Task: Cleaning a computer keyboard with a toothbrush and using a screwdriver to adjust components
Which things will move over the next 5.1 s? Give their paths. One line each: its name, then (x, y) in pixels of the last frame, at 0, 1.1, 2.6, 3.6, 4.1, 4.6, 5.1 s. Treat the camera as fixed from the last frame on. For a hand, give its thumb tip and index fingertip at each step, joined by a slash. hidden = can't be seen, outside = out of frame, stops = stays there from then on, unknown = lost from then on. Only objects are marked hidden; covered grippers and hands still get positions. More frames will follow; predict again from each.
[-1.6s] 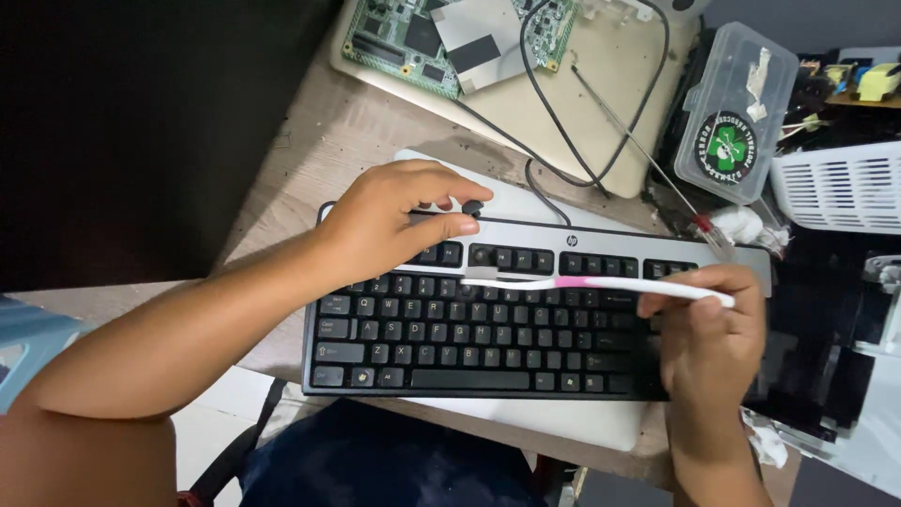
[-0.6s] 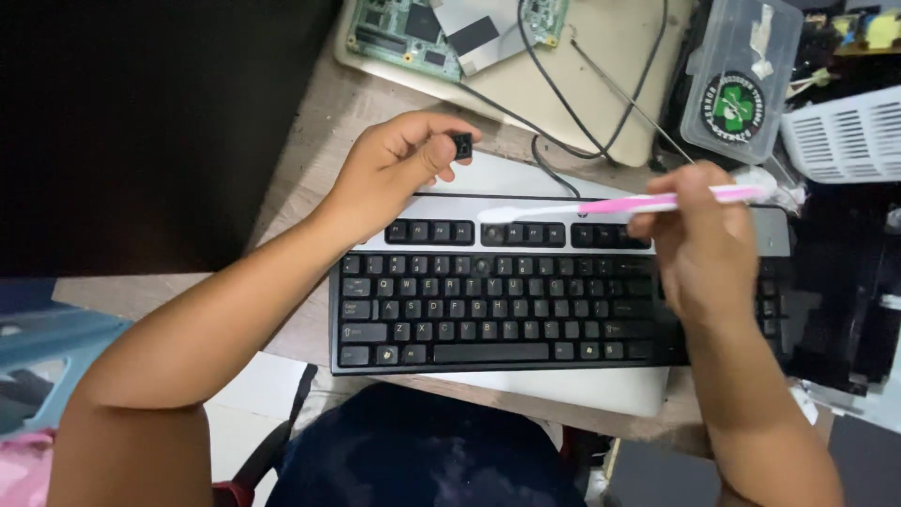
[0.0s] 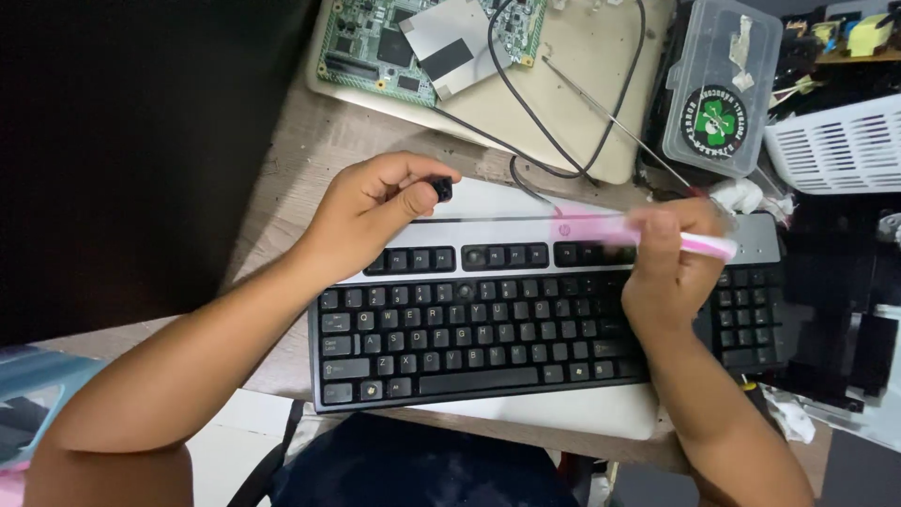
pink and white toothbrush: (598, 231) (602, 251) (603, 243) (609, 229) (585, 235) (602, 209) (606, 252)
right hand: (661, 215)/(638, 224) (670, 223)/(636, 241) (663, 216)/(644, 228) (674, 220)/(652, 228) (642, 228)/(619, 234) (632, 217)/(636, 211) (623, 234)/(633, 244)

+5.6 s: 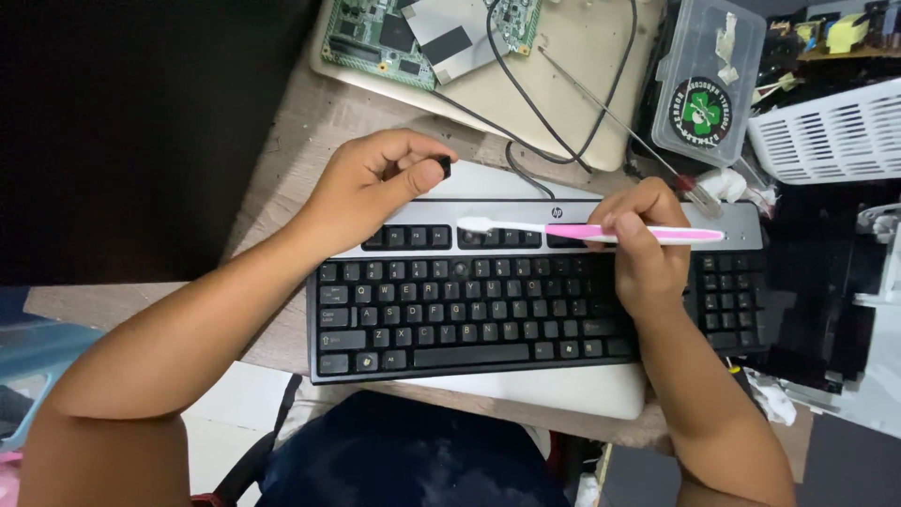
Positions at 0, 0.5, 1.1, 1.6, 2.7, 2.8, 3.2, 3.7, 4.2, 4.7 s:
pink and white toothbrush: (591, 232) (582, 232) (582, 222) (584, 216) (587, 216) (593, 212) (590, 199) (586, 213) (582, 208) (593, 220)
black keycap: (442, 166) (445, 167) (390, 112) hidden hidden hidden hidden (455, 148) (460, 173) (458, 175)
left hand: (443, 167)/(447, 153) (445, 167)/(450, 152) (377, 118)/(394, 102) (416, 179)/(426, 162) (437, 129)/(438, 125) (437, 130)/(449, 145) (443, 133)/(436, 146) (457, 160)/(458, 140) (469, 186)/(466, 157) (466, 194)/(468, 171)
right hand: (623, 211)/(614, 223) (608, 204)/(602, 223) (631, 180)/(622, 203) (623, 171)/(606, 201) (652, 173)/(621, 198) (663, 166)/(623, 194) (684, 174)/(625, 186) (635, 182)/(619, 203) (638, 176)/(599, 202) (659, 184)/(614, 216)

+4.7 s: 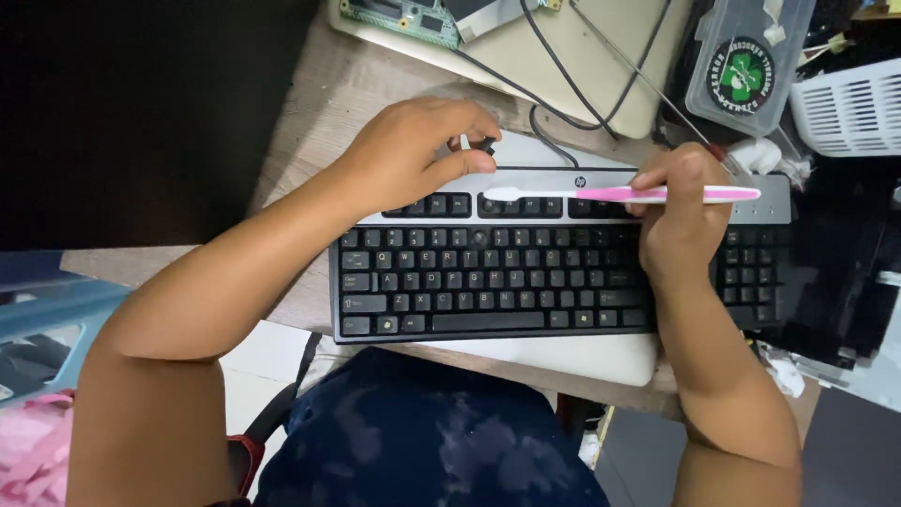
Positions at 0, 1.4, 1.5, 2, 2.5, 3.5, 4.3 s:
pink and white toothbrush: (621, 194) (608, 206) (608, 206) (606, 234) (524, 302) (544, 299) (558, 292)
right hand: (695, 159)/(643, 190) (666, 177)/(624, 198) (667, 181)/(623, 202) (640, 214)/(622, 231) (492, 390)/(528, 336) (507, 335)/(537, 318) (521, 313)/(546, 320)

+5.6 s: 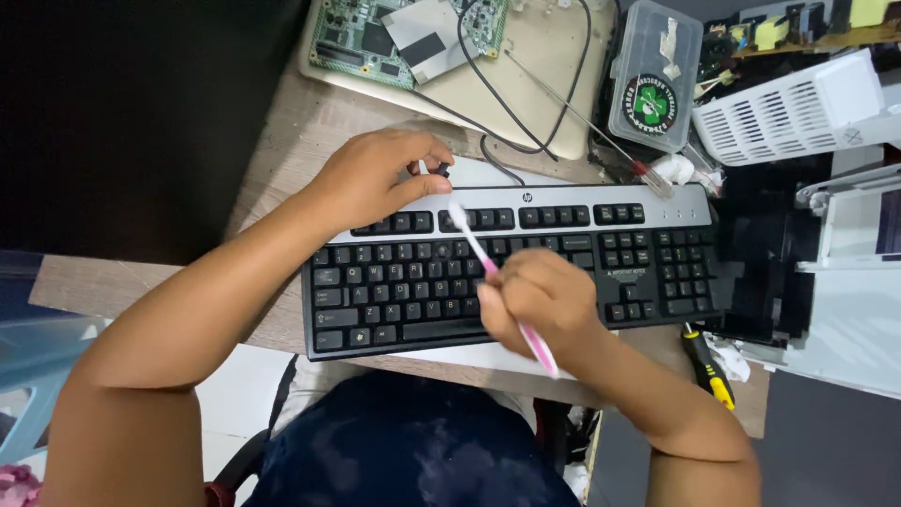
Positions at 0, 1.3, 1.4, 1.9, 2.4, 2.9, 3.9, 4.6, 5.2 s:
pink and white toothbrush: (504, 289) (538, 247) (536, 250) (530, 251) (511, 270) (492, 297) (474, 317) (470, 310) (479, 300)
right hand: (480, 287)/(503, 306) (540, 227)/(548, 267) (536, 235)/(541, 268) (525, 244)/(522, 266) (487, 278)/(507, 284) (483, 326)/(464, 289) (454, 341)/(450, 323) (449, 319)/(455, 305) (456, 313)/(463, 309)

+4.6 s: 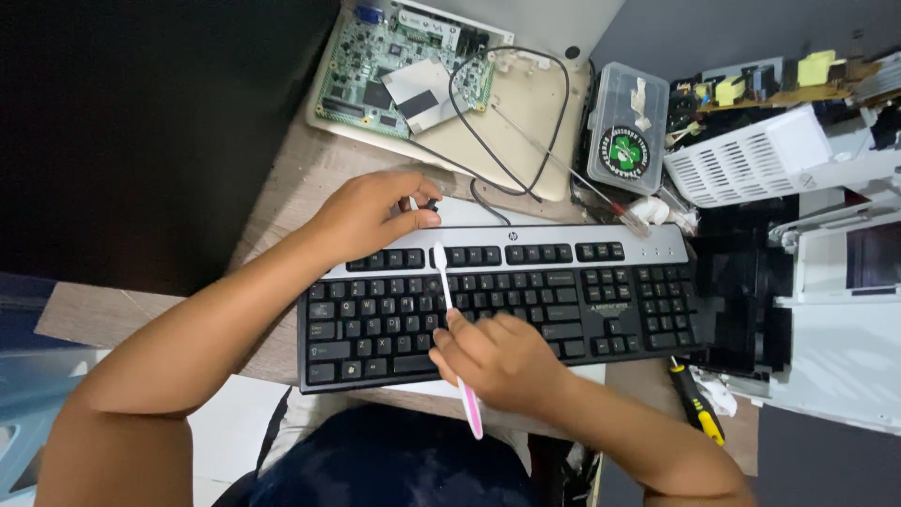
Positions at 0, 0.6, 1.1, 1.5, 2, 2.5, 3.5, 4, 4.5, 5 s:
pink and white toothbrush: (456, 339) (466, 330) (464, 335) (463, 340) (486, 324) (470, 336) (490, 293) (485, 313) (483, 329) (479, 327)
right hand: (436, 349)/(443, 335) (443, 343)/(451, 339) (441, 350)/(453, 343) (442, 351)/(453, 343) (467, 333)/(469, 323) (454, 350)/(457, 338) (471, 305)/(479, 294) (463, 318)/(472, 315) (458, 335)/(466, 333) (457, 340)/(466, 328)

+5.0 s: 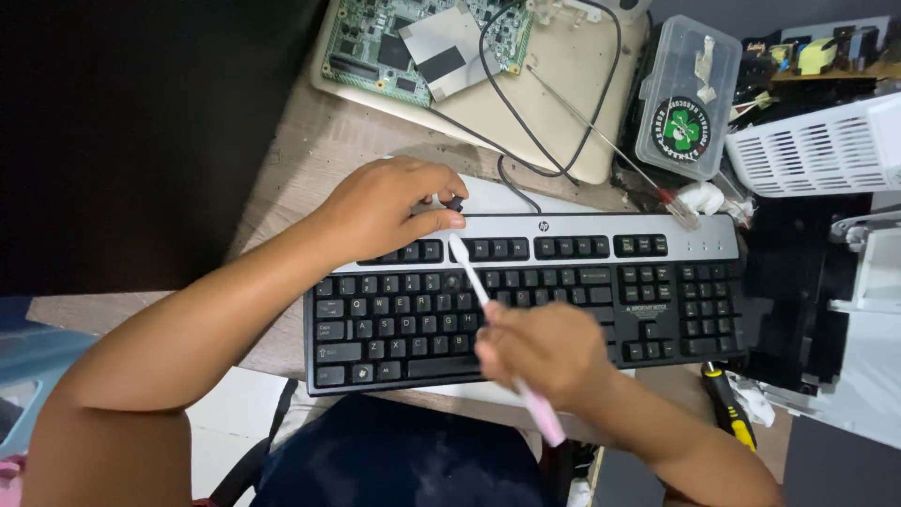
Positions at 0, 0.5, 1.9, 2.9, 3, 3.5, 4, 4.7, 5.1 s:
pink and white toothbrush: (504, 338) (513, 331) (507, 321) (517, 340) (510, 345) (538, 310) (526, 327) (525, 337) (492, 357)
right hand: (479, 352)/(489, 338) (492, 329)/(503, 327) (489, 328)/(494, 325) (495, 341)/(509, 343) (488, 350)/(502, 352) (528, 305)/(517, 319) (508, 328)/(519, 334) (506, 343)/(521, 349) (468, 369)/(486, 367)

